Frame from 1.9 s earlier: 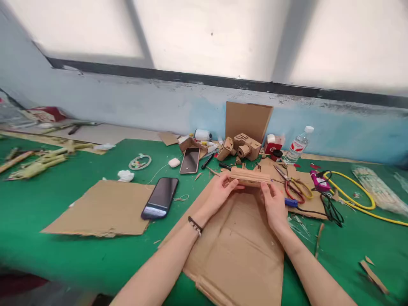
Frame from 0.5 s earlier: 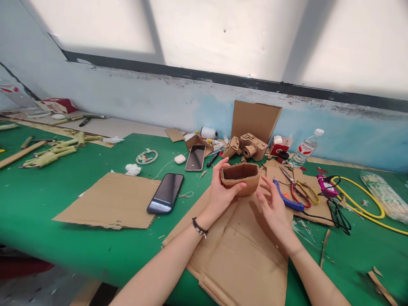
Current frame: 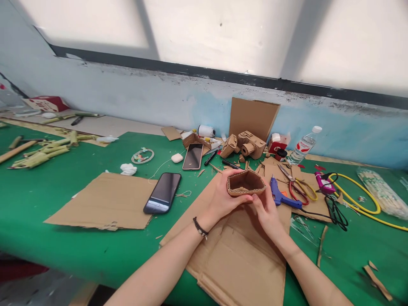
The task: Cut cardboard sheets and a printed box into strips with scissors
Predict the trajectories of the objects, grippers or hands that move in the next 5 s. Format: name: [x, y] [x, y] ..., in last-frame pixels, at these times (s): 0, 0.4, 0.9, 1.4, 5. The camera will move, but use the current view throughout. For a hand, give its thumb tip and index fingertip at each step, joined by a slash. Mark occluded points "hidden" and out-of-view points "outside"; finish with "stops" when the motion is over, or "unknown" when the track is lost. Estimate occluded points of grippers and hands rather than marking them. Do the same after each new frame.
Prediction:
folded cardboard sleeve: [246, 184] [247, 188] [248, 187] [257, 203] [245, 201]
left hand: [253, 198]/[241, 172] [257, 197]/[244, 180] [257, 196]/[242, 177] [257, 223]/[255, 187] [241, 184]/[240, 179]
right hand: [252, 193]/[255, 176] [252, 194]/[257, 175] [253, 193]/[257, 176] [266, 192]/[262, 188] [264, 188]/[261, 193]

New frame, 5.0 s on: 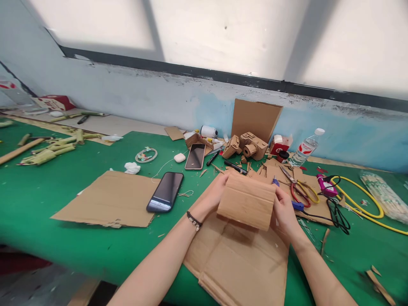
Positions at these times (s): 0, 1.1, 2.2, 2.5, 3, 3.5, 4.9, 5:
folded cardboard sleeve: [247, 201] [249, 205] [233, 188] [248, 195] [251, 186] [260, 197] [258, 195] [254, 187]
left hand: [243, 185]/[242, 180] [246, 187]/[245, 190] [233, 174]/[233, 180] [241, 180]/[241, 180] [255, 208]/[243, 161] [262, 228]/[254, 169] [262, 225]/[249, 169] [258, 210]/[239, 163]
right hand: [266, 189]/[263, 194] [262, 196]/[260, 199] [262, 203]/[264, 174] [251, 222]/[257, 179] [242, 214]/[255, 174] [272, 234]/[268, 171] [265, 226]/[261, 172] [259, 223]/[262, 173]

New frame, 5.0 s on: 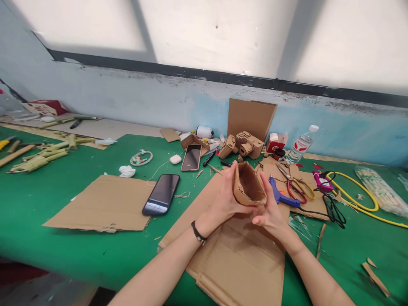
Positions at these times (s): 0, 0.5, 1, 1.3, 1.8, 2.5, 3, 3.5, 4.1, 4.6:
folded cardboard sleeve: [249, 185] [256, 182] [248, 186] [232, 171] [251, 186] [256, 191] [249, 186] [251, 184] [249, 186] [245, 184]
left hand: [255, 208]/[233, 162] [256, 200]/[252, 172] [245, 179]/[234, 163] [226, 164]/[223, 164] [255, 192]/[241, 172] [263, 221]/[254, 171] [254, 216]/[244, 165] [253, 206]/[241, 162] [251, 209]/[242, 164] [245, 207]/[242, 162]
right hand: [254, 221]/[257, 171] [254, 194]/[269, 171] [271, 183]/[272, 171] [288, 178]/[269, 181] [255, 189]/[267, 170] [264, 190]/[270, 166] [248, 211]/[261, 169] [249, 202]/[252, 184] [247, 203]/[248, 206] [254, 203]/[247, 196]

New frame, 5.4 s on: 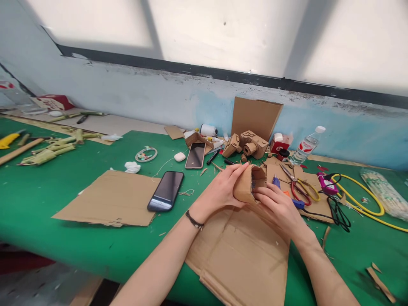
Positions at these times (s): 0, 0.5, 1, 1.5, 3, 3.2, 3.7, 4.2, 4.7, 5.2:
folded cardboard sleeve: [250, 184] [257, 189] [261, 194] [263, 195] [258, 184] [258, 185] [259, 185] [249, 177] stops
right hand: [259, 200]/[249, 196] [259, 211]/[270, 168] [265, 208]/[274, 172] [267, 207]/[274, 174] [262, 191]/[277, 171] [260, 193]/[275, 173] [266, 187]/[279, 168] [259, 188]/[266, 170] [266, 186]/[270, 171] [271, 183]/[271, 169]

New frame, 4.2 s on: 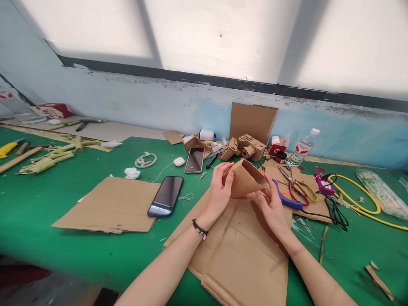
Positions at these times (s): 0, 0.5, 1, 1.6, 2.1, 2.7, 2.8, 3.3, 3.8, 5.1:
folded cardboard sleeve: [247, 179] [251, 181] [250, 181] [256, 181] [251, 184] [246, 186] [247, 186] [246, 186] [246, 186] [238, 183]
cardboard camera model: [252, 148] [252, 148] [252, 148] [252, 148] [252, 148] [252, 148] [252, 148] [251, 147] [268, 141] [256, 152]
left hand: [231, 171]/[234, 165] [237, 176]/[242, 167] [233, 172]/[233, 165] [243, 177]/[240, 175] [240, 175]/[235, 167] [235, 175]/[235, 174] [235, 175]/[235, 174] [235, 176]/[234, 174] [234, 175]/[234, 173] [226, 168]/[226, 168]
right hand: [258, 190]/[264, 172] [265, 187]/[268, 173] [269, 185]/[269, 171] [273, 185]/[280, 171] [268, 187]/[265, 178] [264, 189]/[265, 173] [267, 186]/[270, 171] [257, 156]/[262, 142] [268, 151]/[282, 143] [276, 165]/[272, 166]

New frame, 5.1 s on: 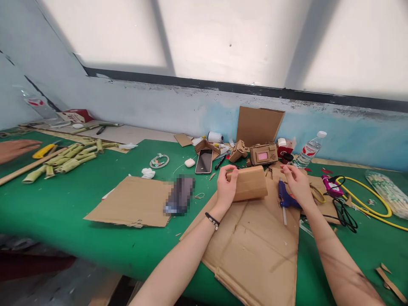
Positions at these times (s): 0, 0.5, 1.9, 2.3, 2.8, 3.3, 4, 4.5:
folded cardboard sleeve: [247, 184] [242, 179] [282, 173] [286, 171] [285, 172] [284, 171] [259, 186] [253, 188]
left hand: [236, 169]/[235, 169] [230, 166]/[230, 168] [271, 211]/[267, 210] [276, 234]/[275, 227] [269, 198]/[259, 226] outside [251, 180]/[249, 169] [249, 180]/[248, 173]
right hand: [283, 167]/[280, 168] [284, 186]/[284, 177] [286, 184]/[299, 173] [290, 182]/[303, 172] [289, 183]/[301, 173] [288, 183]/[302, 173] [265, 202]/[265, 181] [259, 209]/[259, 184]

